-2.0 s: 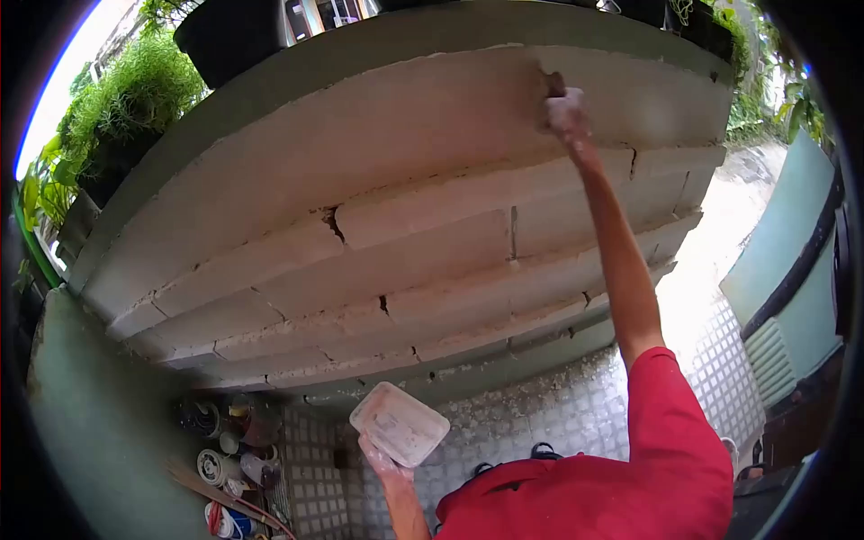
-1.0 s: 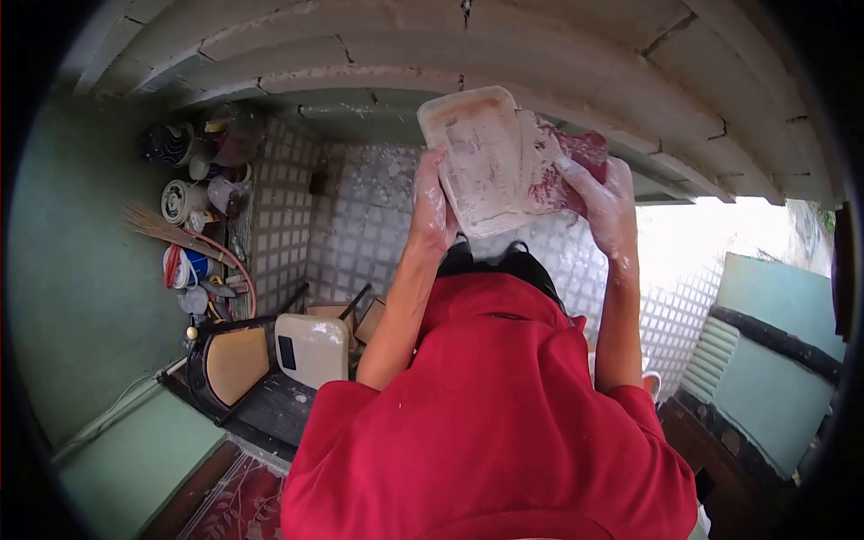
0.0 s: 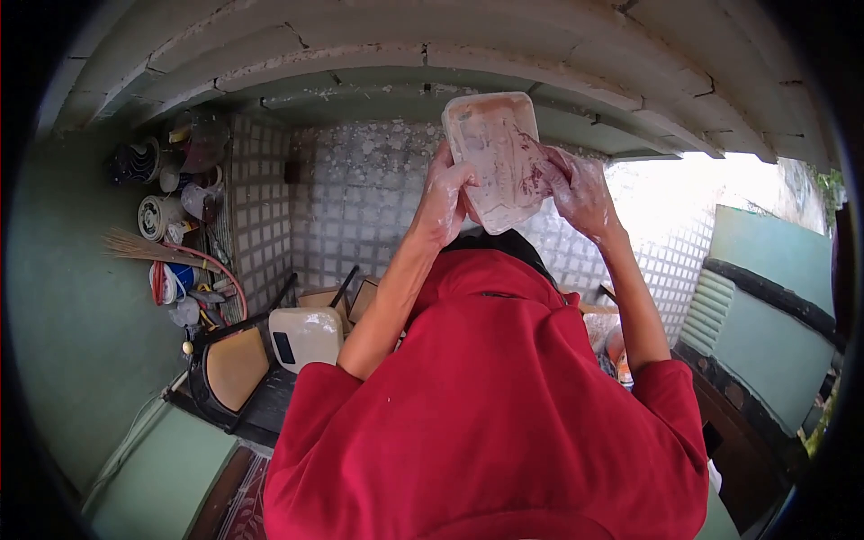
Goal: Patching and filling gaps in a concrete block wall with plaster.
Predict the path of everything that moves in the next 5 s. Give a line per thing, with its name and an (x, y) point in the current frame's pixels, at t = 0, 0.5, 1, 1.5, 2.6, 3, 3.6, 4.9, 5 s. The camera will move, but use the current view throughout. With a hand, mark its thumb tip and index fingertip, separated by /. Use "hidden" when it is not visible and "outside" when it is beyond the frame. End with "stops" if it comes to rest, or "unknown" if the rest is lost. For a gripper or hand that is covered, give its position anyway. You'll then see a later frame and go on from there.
white plastic plaster tray: (495, 159) (511, 148) (523, 137) (489, 96) (357, 107) (369, 102) (363, 102) (321, 121) (320, 122)
red plastic putty scraper: (537, 167) (557, 155) (576, 138) (657, 59) hidden hidden hidden hidden hidden
left hand: (474, 174)/(476, 137) (498, 158)/(500, 124) (504, 144)/(505, 116) (447, 97)/(464, 84) (322, 122)/(346, 95) (334, 115)/(355, 89) (330, 121)/(350, 90) (290, 140)/(311, 109) (288, 141)/(310, 109)
right hand: (548, 168)/(545, 148) (555, 153)/(547, 148) (577, 140)/(567, 144) (680, 85)/(667, 52) unknown

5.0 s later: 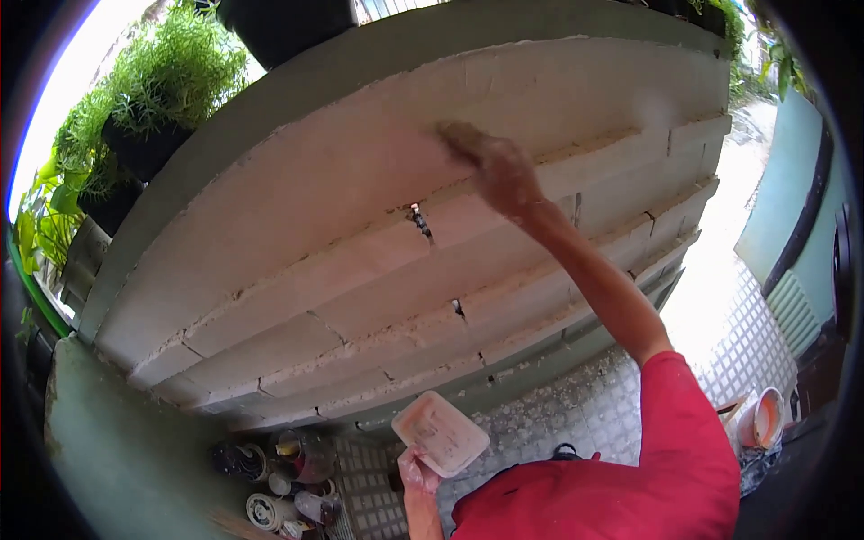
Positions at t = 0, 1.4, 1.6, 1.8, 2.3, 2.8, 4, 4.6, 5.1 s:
white plastic plaster tray: (440, 433) (424, 444) (430, 440) (434, 438) (435, 432) (433, 437) (427, 433) (423, 439) (428, 432)
red plastic putty scraper: (460, 140) (480, 126) (504, 157) (513, 157) (535, 144) (509, 91) (424, 105) (475, 82) (518, 124)
left hand: (423, 450)/(428, 427) (405, 461)/(410, 435) (413, 455)/(418, 429) (417, 455)/(421, 429) (416, 450)/(420, 424) (415, 455)/(418, 428) (411, 453)/(412, 425) (407, 458)/(408, 430) (411, 450)/(413, 423)
right hand: (472, 141)/(457, 125) (489, 142)/(469, 115) (503, 169)/(487, 143) (511, 167)/(498, 141) (542, 149)/(532, 138) (517, 106)/(502, 78) (442, 125)/(418, 105) (488, 98)/(474, 80) (517, 141)/(501, 119)

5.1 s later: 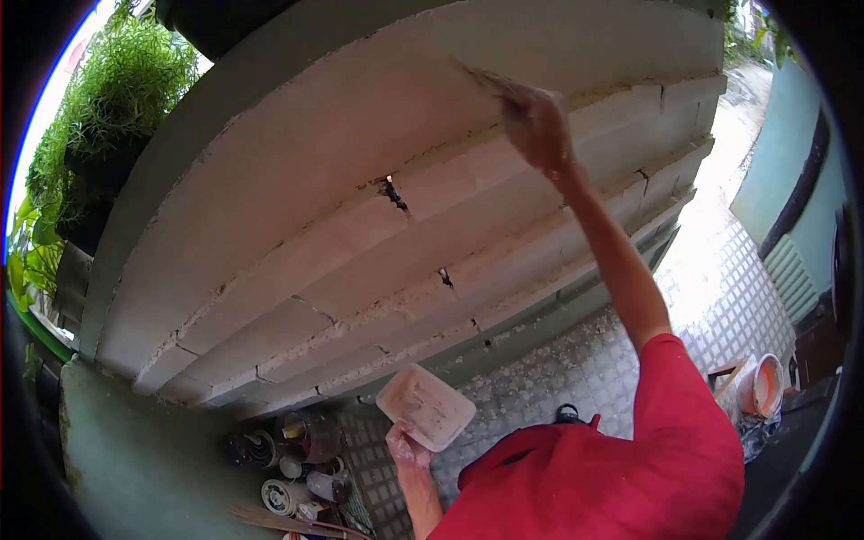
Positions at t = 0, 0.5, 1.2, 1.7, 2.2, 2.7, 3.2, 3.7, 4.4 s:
white plastic plaster tray: (425, 406) (435, 398) (443, 396) (439, 394) (450, 396) (459, 387) (438, 400) (421, 415) (405, 415)
red plastic putty scraper: (493, 84) (509, 122) (535, 74) (473, 141) (540, 106) (581, 69) (479, 88) (447, 109) (479, 95)
left hand: (410, 426)/(410, 398) (420, 418)/(422, 389) (427, 415)/(429, 386) (424, 413)/(426, 384) (435, 416)/(434, 386) (443, 409)/(443, 379) (421, 419)/(425, 393) (405, 436)/(407, 406) (389, 435)/(395, 406)
right hand: (494, 103)/(474, 80) (514, 137)/(491, 112) (546, 93)/(542, 90) (493, 144)/(465, 130) (543, 121)/(532, 93) (592, 78)/(592, 83) (490, 100)/(488, 99) (441, 132)/(433, 105) (463, 103)/(460, 100)

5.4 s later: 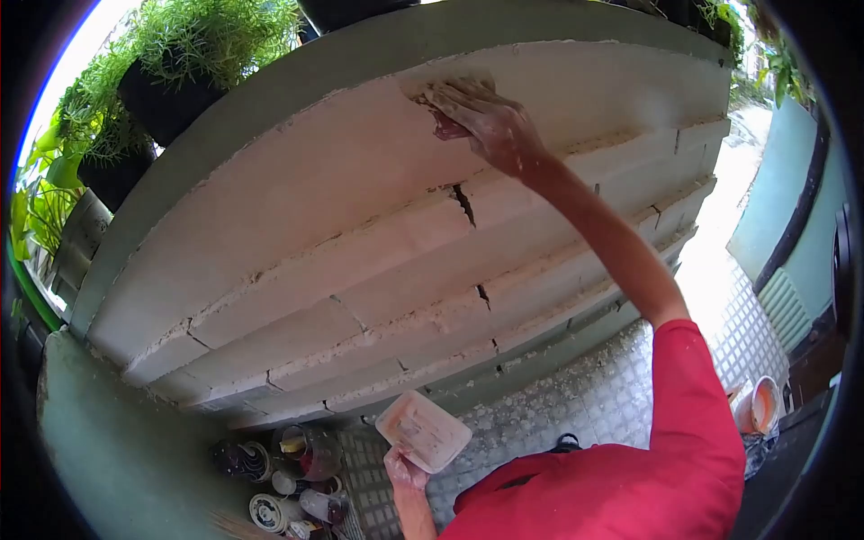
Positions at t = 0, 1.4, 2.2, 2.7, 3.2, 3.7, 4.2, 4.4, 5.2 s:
white plastic plaster tray: (423, 431) (430, 449) (409, 461) (409, 457) (423, 462) (420, 465) (434, 470) (443, 471) (385, 453)
red plastic putty scraper: (448, 105) (389, 123) (488, 85) (362, 140) (429, 160) (450, 201) (497, 131) (471, 138) (353, 136)
left hand: (406, 451)/(409, 422) (416, 469)/(415, 442) (397, 482)/(394, 452) (396, 479)/(393, 450) (408, 484)/(405, 456) (408, 488)/(404, 458) (422, 490)/(415, 462) (433, 492)/(426, 462) (372, 472)/(373, 444)
right hand: (457, 118)/(437, 98) (392, 136)/(368, 115) (484, 88)/(485, 93) (371, 149)/(362, 134) (436, 171)/(416, 154) (456, 202)/(446, 186) (497, 133)/(498, 121) (462, 149)/(463, 142) (363, 156)/(339, 135)

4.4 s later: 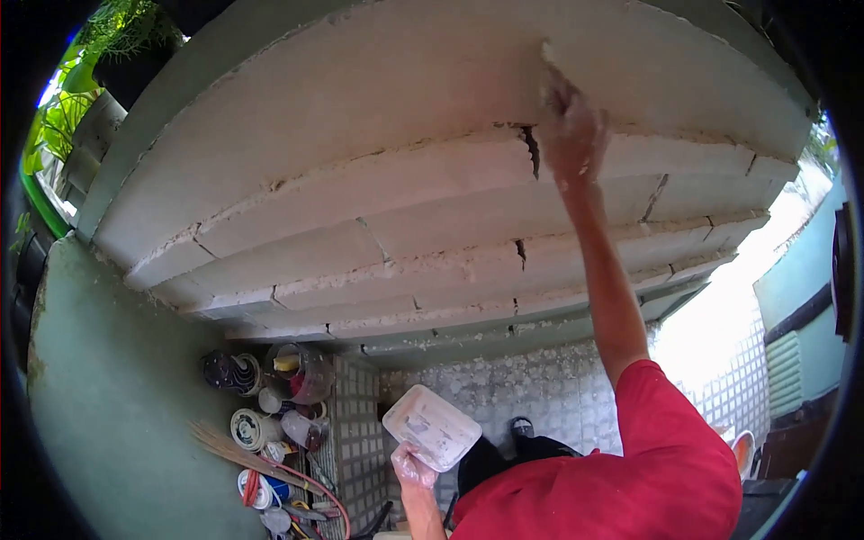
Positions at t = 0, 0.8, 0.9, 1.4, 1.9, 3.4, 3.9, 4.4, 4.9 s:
white plastic plaster tray: (432, 428) (377, 395) (383, 394) (388, 398) (393, 399) (426, 391) (420, 386) (412, 381) (395, 400)
red plastic putty scraper: (555, 81) (421, 44) (420, 53) (530, 111) (527, 77) (620, 69) (524, 73) (463, 41) (382, 75)
left hand: (416, 448)/(416, 414) (359, 413)/(367, 383) (362, 411)/(371, 381) (366, 413)/(377, 385) (372, 415)/(382, 384) (408, 411)/(413, 380) (399, 408)/(405, 375) (391, 400)/(398, 370) (375, 418)/(383, 388)
right hand: (543, 89)/(544, 83) (427, 68)/(404, 39) (424, 75)/(400, 48) (530, 112)/(522, 89) (518, 93)/(533, 87) (613, 81)/(606, 63) (532, 81)/(530, 68) (466, 57)/(468, 52) (405, 84)/(388, 58)

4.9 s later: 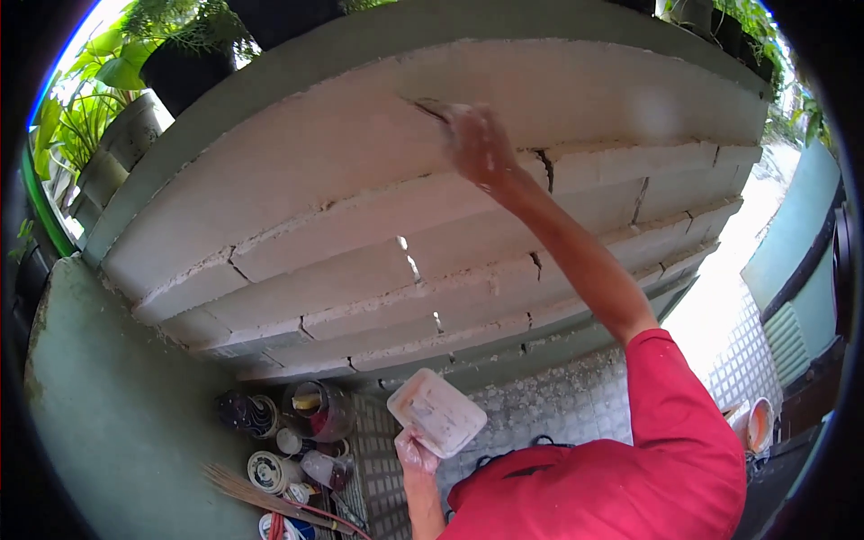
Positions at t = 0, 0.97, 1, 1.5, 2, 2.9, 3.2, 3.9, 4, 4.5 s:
white plastic plaster tray: (436, 412) (410, 420) (411, 420) (416, 417) (412, 412) (435, 382) (432, 382) (437, 397) (433, 398) (399, 415)
red plastic putty scraper: (432, 109) (459, 121) (463, 133) (465, 155) (578, 163) (483, 163) (464, 132) (549, 125) (552, 123) (454, 127)
left hand: (419, 431)/(422, 403) (394, 435)/(397, 410) (394, 435)/(397, 410) (399, 435)/(403, 407) (394, 430)/(399, 401) (416, 397)/(422, 377) (414, 397)/(419, 377) (419, 412)/(422, 393) (415, 413)/(418, 395) (385, 434)/(386, 404)
right hand: (450, 118)/(438, 95) (470, 120)/(440, 109) (473, 126)/(445, 117) (467, 158)/(445, 145) (593, 158)/(585, 150) (500, 150)/(484, 153) (474, 109)/(458, 118) (543, 131)/(540, 135) (549, 142)/(548, 135) (466, 151)/(459, 134)

